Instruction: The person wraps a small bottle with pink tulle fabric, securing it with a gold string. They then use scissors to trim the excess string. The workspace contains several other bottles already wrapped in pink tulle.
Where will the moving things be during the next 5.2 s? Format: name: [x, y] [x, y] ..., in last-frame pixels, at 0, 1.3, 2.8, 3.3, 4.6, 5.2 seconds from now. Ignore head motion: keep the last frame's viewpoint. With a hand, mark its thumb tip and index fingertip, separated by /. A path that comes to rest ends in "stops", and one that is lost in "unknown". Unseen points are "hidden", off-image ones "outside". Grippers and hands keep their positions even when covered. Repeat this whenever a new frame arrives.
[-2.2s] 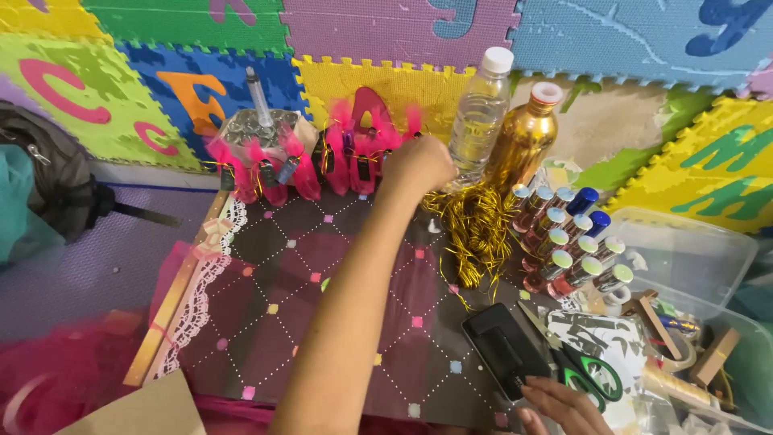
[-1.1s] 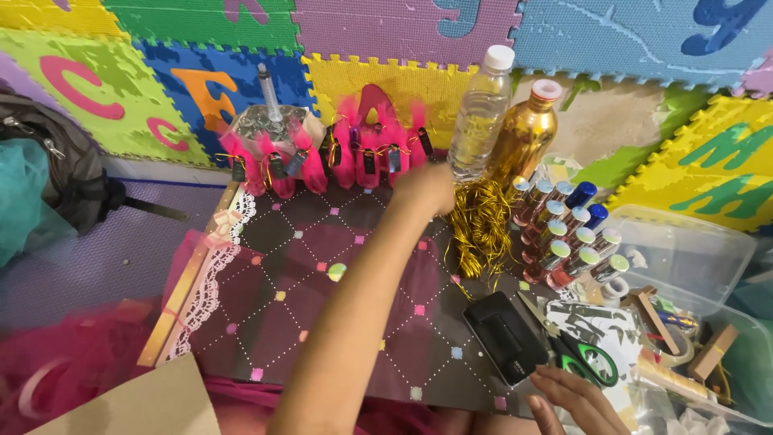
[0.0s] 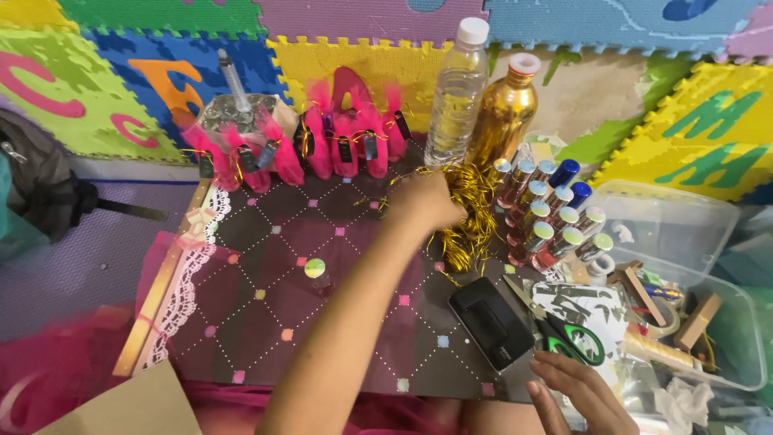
tangled bundle of gold string: [469, 217] [458, 201] [460, 198] [457, 187] [461, 190] [444, 203]
left hand: [450, 214]/[431, 197] [416, 179]/[426, 170] [443, 193]/[445, 180] [443, 193]/[444, 173] [431, 184]/[426, 169] [412, 180]/[414, 172]
right hand: [530, 387]/[535, 375] [541, 212]/[535, 200] [519, 159]/[513, 153] [510, 178]/[505, 171] [713, 77]/[703, 74] [517, 248]/[509, 262]

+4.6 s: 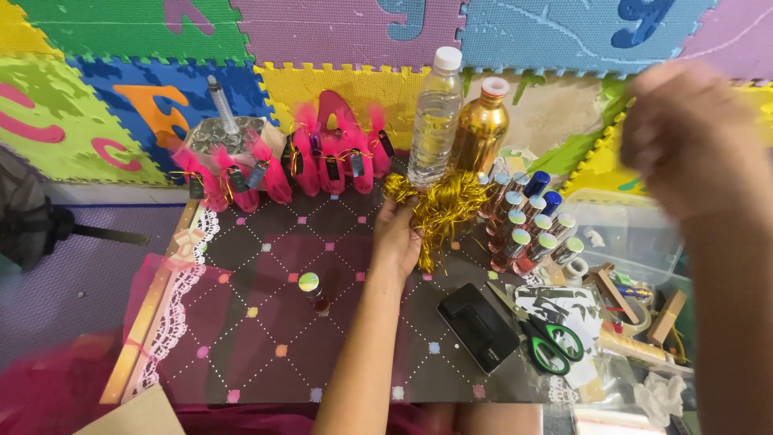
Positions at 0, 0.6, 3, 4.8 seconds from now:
tangled bundle of gold string: [443, 205] [429, 219] [463, 204] [458, 179]
left hand: [415, 201]/[410, 187] [397, 198]/[399, 190] [449, 190]/[444, 190] [422, 174]/[416, 170]
right hand: [652, 101]/[643, 98] [497, 258]/[491, 272] [724, 33]/[737, 0] unknown

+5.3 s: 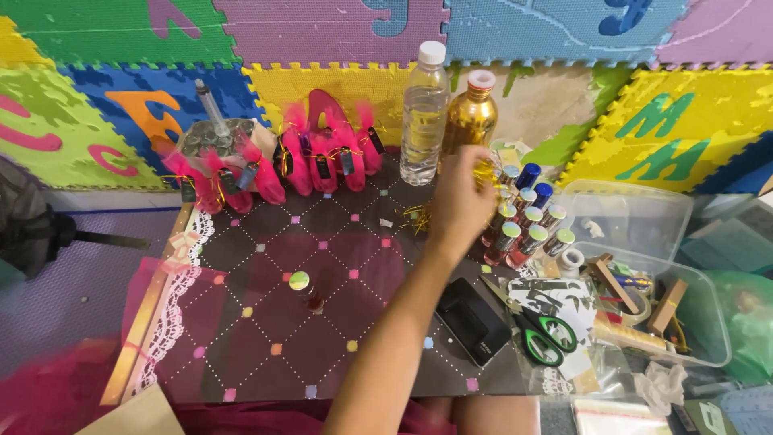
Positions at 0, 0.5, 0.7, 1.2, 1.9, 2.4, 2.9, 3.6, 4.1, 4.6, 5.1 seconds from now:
tangled bundle of gold string: [473, 187] [445, 203] [449, 206] [429, 201] [447, 202] [441, 205] stops
green and black scissors: [535, 326] [535, 326] [535, 326] [535, 326] [535, 326] [527, 323] [657, 304] [662, 365] [613, 347] [518, 236] [498, 212]
left hand: [486, 187]/[486, 156] [407, 205]/[402, 181] [415, 193]/[398, 165] [534, 179]/[540, 171] [466, 210]/[468, 206] [508, 174]/[502, 183] [531, 203]/[540, 203] [561, 211]/[560, 211] [584, 162]/[590, 160] [550, 95]/[556, 88] [544, 85]/[549, 80]

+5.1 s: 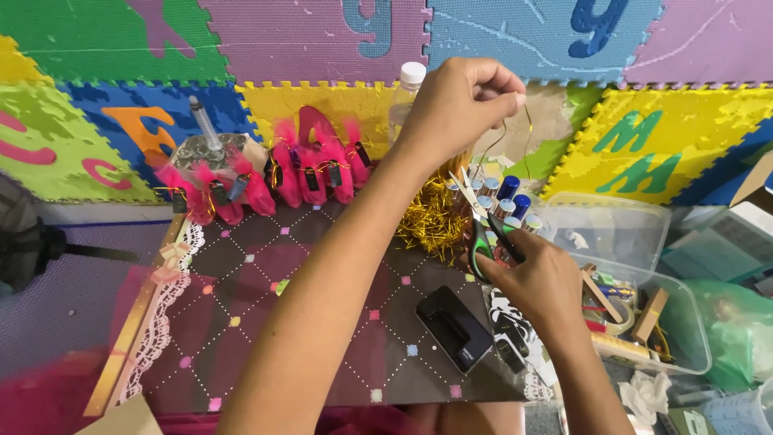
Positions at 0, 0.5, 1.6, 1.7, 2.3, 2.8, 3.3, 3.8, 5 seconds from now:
green and black scissors: [482, 224] [476, 219] [514, 283] [507, 304] [516, 329] [535, 334] stops
short piece of gold string: [519, 109] [522, 94] [519, 101] [529, 114] [433, 333] [439, 343] [421, 374] hidden hidden
sheet of pink tulle: [242, 312] [242, 312] [242, 312] [242, 312] [242, 312] [242, 312] [242, 312] [242, 312] [273, 331]
left hand: [514, 105]/[519, 101] [510, 86]/[512, 80] [510, 90]/[513, 85] [522, 110]/[522, 101] [422, 304]/[429, 298] [422, 313]/[427, 305] [402, 344]/[405, 318] [227, 428]/[220, 385] [242, 347]/[248, 337]
right hand: [479, 261]/[513, 265] [473, 254]/[502, 255] [527, 317]/[536, 303] [522, 333]/[534, 323] [528, 343]/[540, 337] [469, 328]/[490, 313] [454, 305]/[460, 290] [380, 256]/[388, 237] [300, 280]/[295, 269]

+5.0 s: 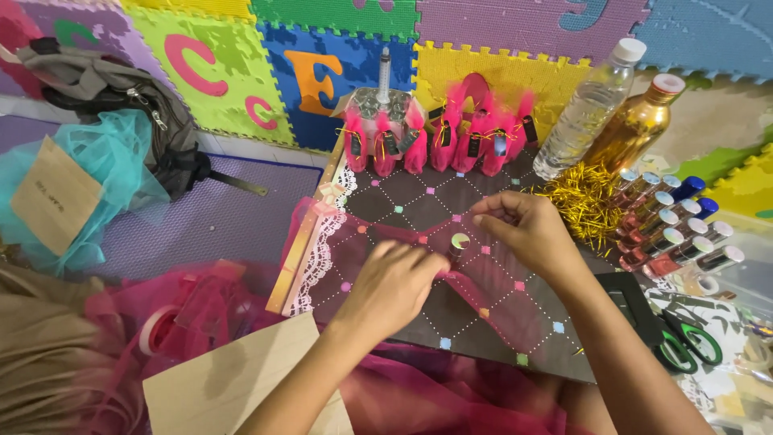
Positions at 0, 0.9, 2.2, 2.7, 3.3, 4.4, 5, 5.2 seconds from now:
sheet of pink tulle: [453, 268] [470, 254] [455, 254] [456, 250] [454, 254] [459, 255] stops
left hand: [431, 275]/[441, 266] [460, 231]/[464, 218] [387, 214]/[394, 215] [428, 206]/[438, 200] [385, 187]/[395, 207] [435, 227]/[418, 184] [438, 236]/[449, 181] [442, 236]/[455, 185]
right hand: [482, 227]/[476, 216] [478, 238]/[486, 206] [464, 245]/[464, 239] stops

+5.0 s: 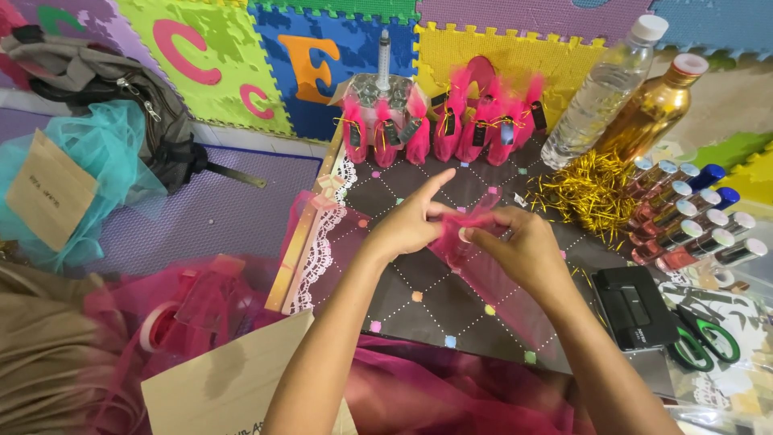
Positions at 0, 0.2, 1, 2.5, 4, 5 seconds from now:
sheet of pink tulle: [466, 251] [467, 252] [475, 255] [478, 254] [478, 254] [492, 256]
left hand: [439, 230]/[451, 172] [443, 231]/[457, 175] [478, 257]/[462, 189] [468, 238]/[466, 208] [467, 235]/[474, 214] [462, 227]/[468, 218]
right hand: [471, 239]/[472, 230] [470, 240]/[470, 231] [474, 238]/[476, 231] [476, 235]/[478, 228] [473, 241]/[481, 222] [521, 372]/[505, 336]

